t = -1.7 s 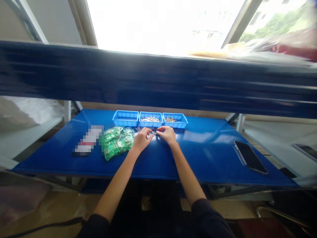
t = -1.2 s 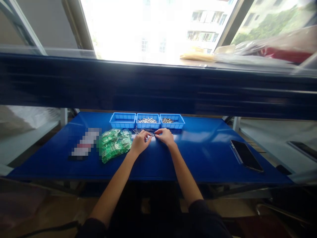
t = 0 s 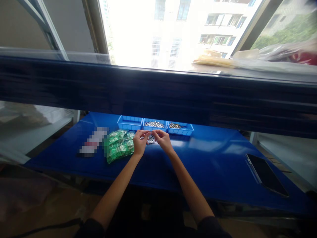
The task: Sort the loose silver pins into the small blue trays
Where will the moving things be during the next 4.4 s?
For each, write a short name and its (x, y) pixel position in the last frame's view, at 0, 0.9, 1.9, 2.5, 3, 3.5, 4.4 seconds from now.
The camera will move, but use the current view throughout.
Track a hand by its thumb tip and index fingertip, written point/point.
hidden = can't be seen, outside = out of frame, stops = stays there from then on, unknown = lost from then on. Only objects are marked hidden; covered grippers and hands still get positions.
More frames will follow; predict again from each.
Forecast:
right hand: (152, 132)/(151, 134) (150, 134)/(148, 135) (154, 131)/(152, 131) (154, 131)/(152, 131) (150, 135)/(148, 136) (149, 135)/(149, 135) (160, 128)/(160, 128)

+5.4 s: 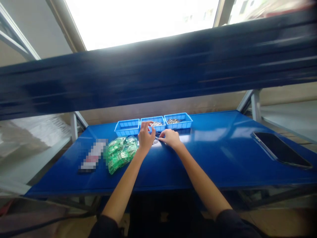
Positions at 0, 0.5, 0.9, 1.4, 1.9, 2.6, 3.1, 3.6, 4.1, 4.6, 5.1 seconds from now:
silver pin: (158, 138) (155, 125) (154, 126) (155, 128) (155, 130) (157, 129) (152, 129) (156, 127) (150, 129) (156, 128) (152, 129)
left hand: (152, 127)/(154, 123) (151, 127)/(151, 131) (153, 127)/(153, 126) (155, 131)/(153, 132) (156, 133)/(154, 133) (156, 131)/(154, 131) (151, 127)/(150, 127) (153, 128)/(153, 128) (151, 127)/(151, 126) (156, 130)/(155, 130) (152, 126)/(151, 127)
right hand: (159, 139)/(160, 139) (159, 126)/(159, 127) (153, 128)/(153, 129) (155, 126)/(154, 125) (155, 129)/(154, 128) (158, 127)/(157, 128) (152, 131)/(152, 132) (158, 126)/(156, 127) (151, 131)/(149, 132) (157, 126)/(156, 126) (153, 131)/(153, 132)

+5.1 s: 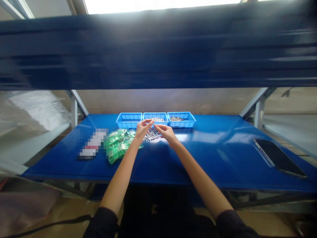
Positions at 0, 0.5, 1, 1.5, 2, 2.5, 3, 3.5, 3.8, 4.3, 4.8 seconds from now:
left hand: (154, 121)/(153, 122) (156, 124)/(154, 124) (151, 120)/(153, 121) (155, 122)/(154, 125) (161, 128)/(161, 128) (157, 124)/(156, 125) (159, 127)/(158, 126) (156, 122)/(155, 123) stops
right hand: (155, 126)/(154, 127) (164, 121)/(163, 121) (166, 120)/(164, 121) (168, 120)/(165, 119) (160, 123)/(159, 121) (158, 124)/(158, 124) (160, 121)/(160, 121) (153, 127)/(152, 129) (155, 126)/(155, 126) (159, 123)/(158, 124) (152, 129)/(153, 129)

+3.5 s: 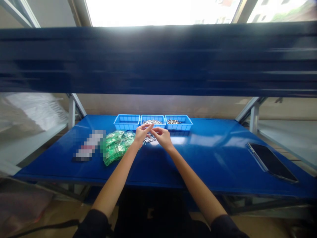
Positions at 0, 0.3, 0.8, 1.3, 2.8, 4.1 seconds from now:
left hand: (153, 125)/(153, 126) (153, 124)/(152, 124) (154, 126)/(153, 128) (153, 126)/(152, 126) (164, 131)/(164, 133) (152, 124)/(150, 124)
right hand: (150, 130)/(150, 131) (152, 128)/(152, 128) (156, 126)/(155, 126) (150, 131)/(150, 132) stops

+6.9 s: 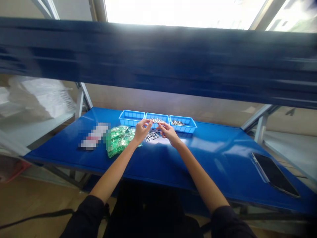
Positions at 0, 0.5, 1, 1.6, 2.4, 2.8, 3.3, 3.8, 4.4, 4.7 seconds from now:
left hand: (153, 122)/(154, 124) (160, 129)/(158, 126) (158, 126)/(158, 123) (158, 127)/(157, 127) (155, 123)/(153, 124) (154, 123)/(152, 123) (151, 122)/(150, 120) stops
right hand: (159, 125)/(156, 125) (161, 124)/(158, 123) (160, 123)/(155, 124) (160, 123)/(157, 122) (153, 129)/(152, 130) (157, 127)/(155, 127) (160, 125)/(159, 125) (167, 123)/(166, 123) (164, 124)/(163, 120) (164, 131)/(162, 129)

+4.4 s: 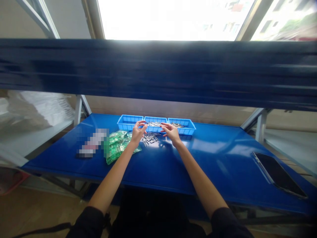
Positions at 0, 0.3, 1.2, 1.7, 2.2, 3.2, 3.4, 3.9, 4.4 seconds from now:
silver pin: hidden hidden hidden hidden (157, 134) (157, 128) (157, 127) (155, 127) (154, 128)
left hand: (148, 125)/(146, 122) (148, 125)/(145, 122) (151, 127)/(149, 124) (151, 128)/(151, 126) (151, 129)/(151, 127) (152, 128)/(152, 132) (154, 130)/(155, 128) stops
right hand: (162, 126)/(161, 123) (163, 134)/(160, 132) (160, 137)/(157, 132) (160, 135)/(157, 132) (159, 135)/(157, 134) (161, 131)/(159, 129) (158, 129)/(160, 125) (156, 128)/(154, 126) (154, 131)/(153, 132)

